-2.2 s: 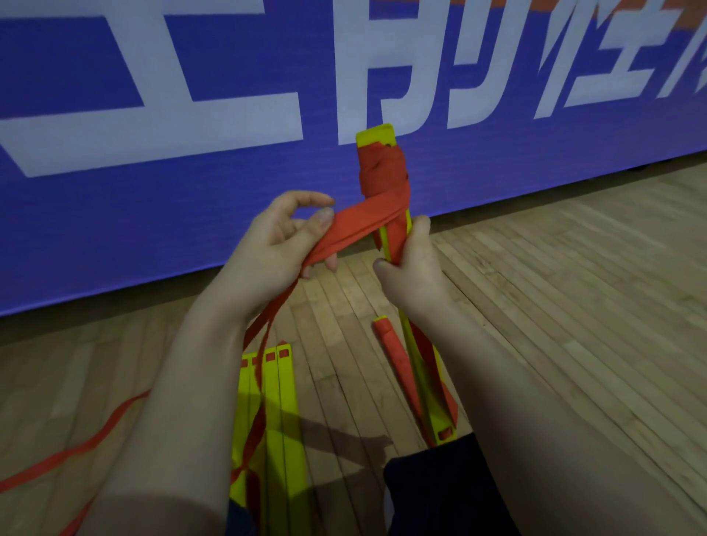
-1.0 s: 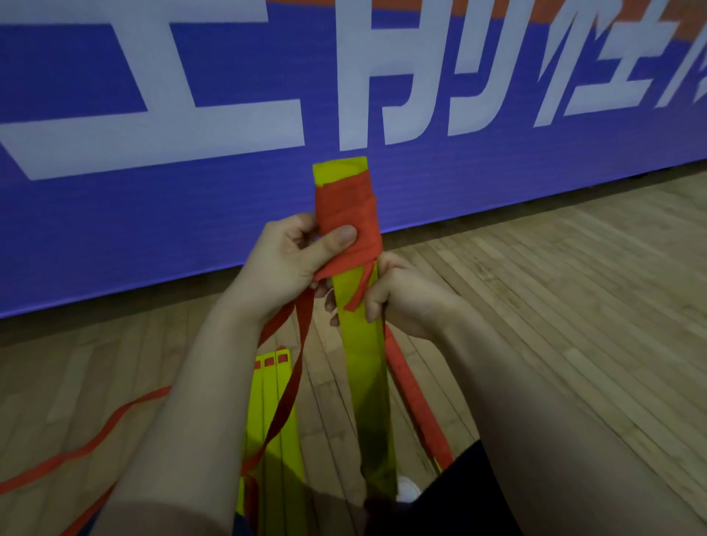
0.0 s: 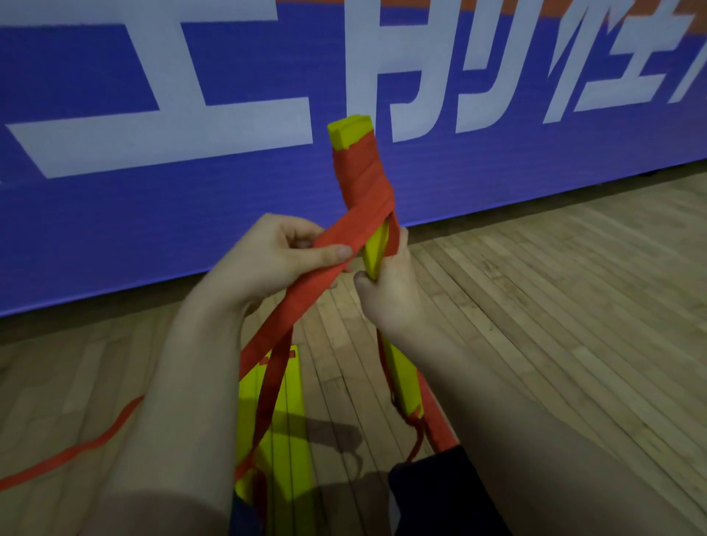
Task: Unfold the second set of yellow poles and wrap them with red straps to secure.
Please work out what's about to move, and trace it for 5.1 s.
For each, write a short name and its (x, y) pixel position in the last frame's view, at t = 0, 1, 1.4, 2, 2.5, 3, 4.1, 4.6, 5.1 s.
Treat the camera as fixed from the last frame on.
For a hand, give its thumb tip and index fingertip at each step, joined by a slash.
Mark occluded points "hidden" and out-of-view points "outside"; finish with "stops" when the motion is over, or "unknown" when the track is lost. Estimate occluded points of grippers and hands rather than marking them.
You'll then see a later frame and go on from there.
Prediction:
bundle of yellow poles: (378, 254) (349, 281) (348, 269) (372, 260) (377, 269) (384, 260) (344, 275) (343, 253) (358, 254)
red strap: (326, 260) (315, 248) (321, 229) (320, 241) (322, 263) (307, 248) (312, 254) (320, 232) (299, 253)
left hand: (353, 250)/(352, 253) (343, 218)/(340, 216) (339, 195)/(333, 214) (348, 234)/(331, 216) (356, 254)/(337, 243) (323, 237)/(327, 213) (353, 234)/(355, 211) (349, 205)/(332, 186) (320, 248)/(310, 232)
right hand: (362, 273)/(370, 233) (360, 304)/(335, 272) (318, 285)/(350, 240) (355, 265)/(357, 244) (345, 258)/(355, 255) (367, 264)/(364, 240) (358, 297)/(320, 282) (325, 277)/(337, 247) (341, 269)/(351, 243)

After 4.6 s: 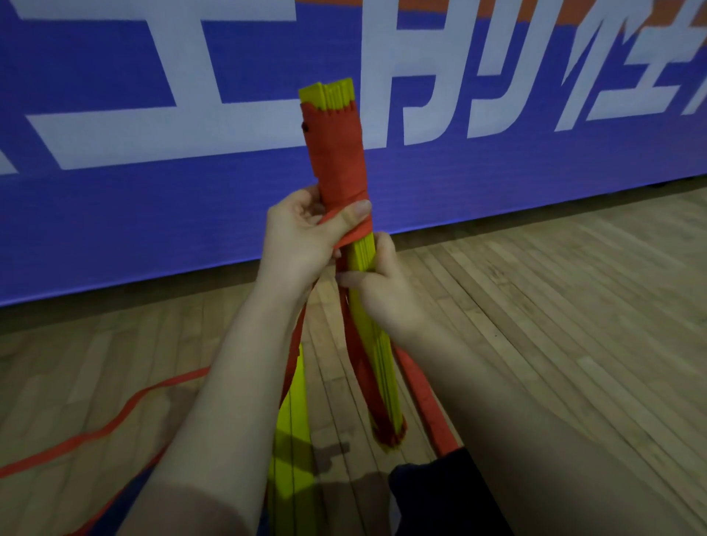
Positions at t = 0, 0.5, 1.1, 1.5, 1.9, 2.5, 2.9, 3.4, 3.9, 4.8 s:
bundle of yellow poles: (358, 254) (373, 255) (372, 249) (356, 245) (337, 261) (335, 250) (360, 244) (384, 238) (388, 227) (365, 259)
red strap: (337, 232) (316, 252) (301, 240) (295, 234) (289, 239) (307, 223) (320, 242) (318, 266) (316, 263) (317, 242)
left hand: (368, 206)/(351, 188) (338, 248)/(327, 232) (318, 229)/(328, 238) (320, 220)/(319, 206) (316, 205)/(342, 204) (332, 190)/(303, 179) (356, 217)/(338, 196) (337, 258)/(344, 257) (335, 261)/(345, 251) (336, 226)/(338, 212)
right hand: (339, 277)/(351, 248) (355, 270)/(366, 244) (362, 259)/(361, 230) (354, 262)/(335, 233) (338, 262)/(310, 242) (350, 281)/(321, 250) (328, 264)/(347, 246) (354, 249)/(370, 229) (359, 246)/(370, 228) (322, 262)/(342, 257)

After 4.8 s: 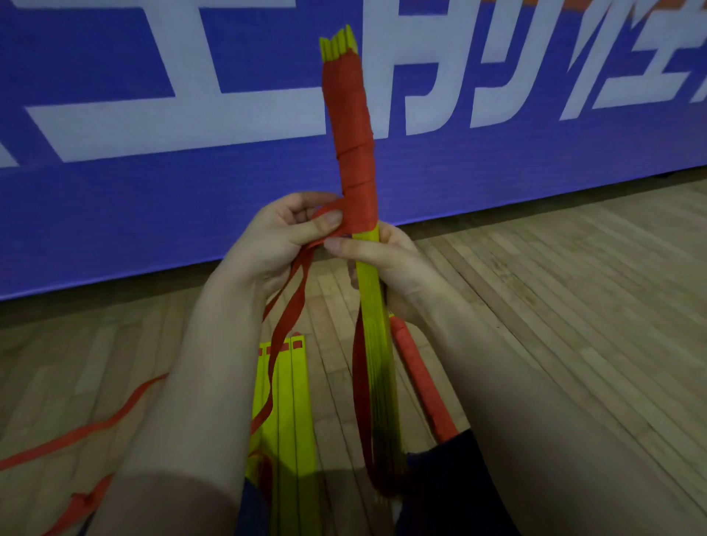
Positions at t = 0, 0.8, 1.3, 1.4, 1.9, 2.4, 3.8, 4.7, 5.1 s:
bundle of yellow poles: (367, 249) (352, 225) (349, 213) (351, 216) (372, 210) (382, 206) (325, 220) (373, 205) (355, 220)
red strap: (318, 232) (322, 225) (322, 224) (321, 226) (332, 243) (318, 242) (308, 231) (306, 243) (303, 237)
left hand: (338, 216)/(340, 202) (344, 203)/(334, 187) (342, 189)/(332, 179) (345, 187)/(326, 180) (348, 229)/(341, 239) (338, 226)/(333, 223) (340, 188)/(324, 188) (323, 229)/(330, 235) (321, 221)/(318, 222)
right hand: (324, 252)/(344, 247) (331, 257)/(359, 235) (354, 245)/(357, 161) (355, 245)/(358, 163) (377, 243)/(382, 160) (381, 239)/(396, 153) (313, 272)/(336, 195) (374, 233)/(376, 157) (338, 266)/(353, 230)

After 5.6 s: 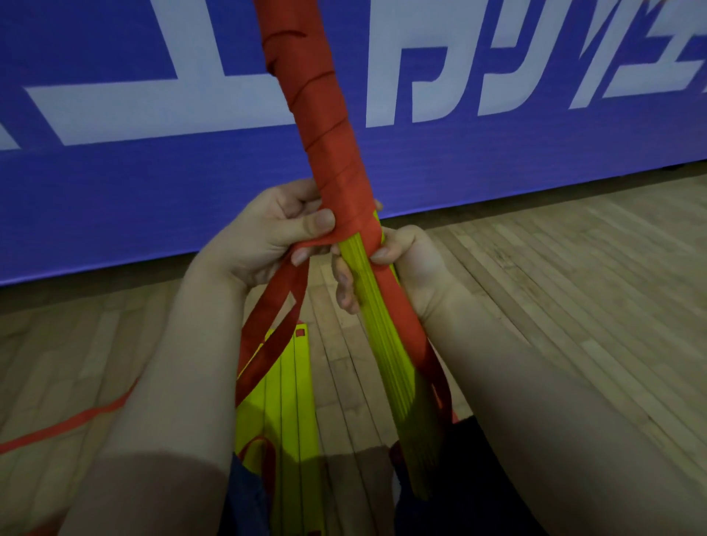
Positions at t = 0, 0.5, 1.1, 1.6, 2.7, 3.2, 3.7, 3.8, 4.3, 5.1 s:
bundle of yellow poles: (358, 227) (337, 199) (364, 185) (384, 179) (364, 211) (337, 200) (366, 192) (371, 191) (399, 177) (373, 204)
red strap: (309, 238) (309, 211) (329, 210) (316, 216) (324, 230) (310, 212) (326, 220) (324, 231) (322, 234) (324, 219)
left hand: (347, 213)/(372, 202) (326, 172)/(307, 164) (352, 179)/(332, 155) (330, 196)/(335, 200) (359, 200)/(360, 177) (335, 179)/(327, 170) (345, 201)/(356, 184) (347, 220)/(357, 210) (337, 207)/(338, 228) (334, 200)/(344, 184)
right hand: (367, 260)/(322, 260) (320, 248)/(350, 187) (355, 222)/(369, 184) (372, 210)/(391, 180) (376, 205)/(328, 222) (327, 204)/(336, 222) (359, 176)/(361, 222) (365, 174)/(367, 218) (395, 161)/(403, 212) (374, 165)/(356, 236)

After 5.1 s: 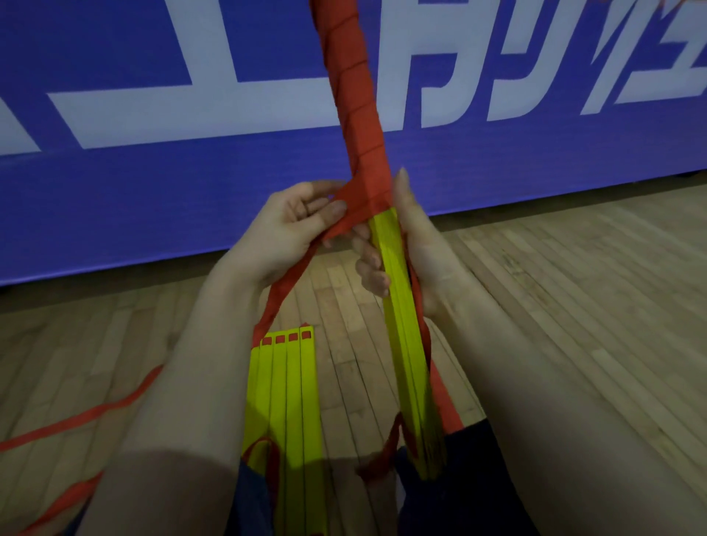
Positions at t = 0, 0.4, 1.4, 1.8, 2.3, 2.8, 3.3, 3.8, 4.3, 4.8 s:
bundle of yellow poles: (380, 210) (370, 222) (348, 194) (375, 190) (400, 187) (395, 194) (403, 193) (399, 201) (372, 213) (363, 229)
red strap: (331, 223) (319, 240) (325, 211) (325, 218) (328, 220) (322, 220) (330, 239) (325, 232) (320, 223) (321, 243)
left hand: (341, 205)/(352, 189) (345, 213)/(368, 196) (323, 189)/(319, 182) (339, 207)/(335, 178) (345, 207)/(342, 219) (339, 202)/(337, 224) (349, 223)/(362, 243) (342, 225)/(344, 228) (359, 194)/(361, 211) (353, 202)/(365, 218)
right hand: (381, 172)/(363, 241) (383, 257)/(325, 267) (352, 228)/(374, 171) (374, 231)/(384, 199) (381, 219)/(394, 195) (379, 175)/(373, 205) (386, 182)/(398, 201) (386, 169)/(367, 216) (352, 251)/(355, 245) (365, 258)/(324, 270)

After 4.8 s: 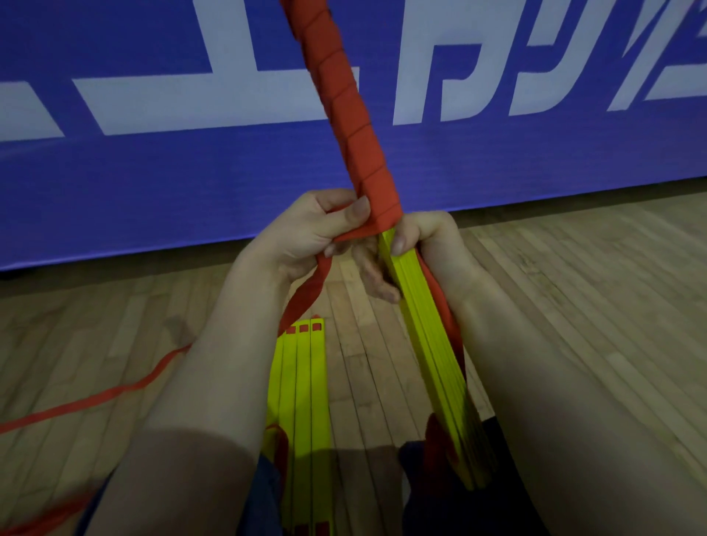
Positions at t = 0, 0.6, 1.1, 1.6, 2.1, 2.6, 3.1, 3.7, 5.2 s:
bundle of yellow poles: (386, 221) (360, 176) (366, 185) (415, 182) (445, 177) (464, 197) (435, 180) (395, 189) (384, 205)
red strap: (342, 234) (334, 198) (337, 202) (340, 246) (234, 228) (267, 232) (365, 350) (349, 236) (342, 228)
left hand: (379, 193)/(387, 210) (371, 176)/(356, 170) (356, 162)/(357, 187) (358, 236)/(359, 250) (222, 226)/(213, 218) (261, 204)/(291, 217) (327, 215)/(336, 217) (379, 204)/(356, 224) (383, 181)/(382, 203)
right hand: (388, 250)/(344, 261) (355, 222)/(364, 205) (378, 194)/(359, 209) (405, 161)/(414, 212) (441, 164)/(448, 209) (459, 175)/(461, 216) (430, 168)/(439, 217) (382, 186)/(411, 212) (373, 250)/(357, 229)

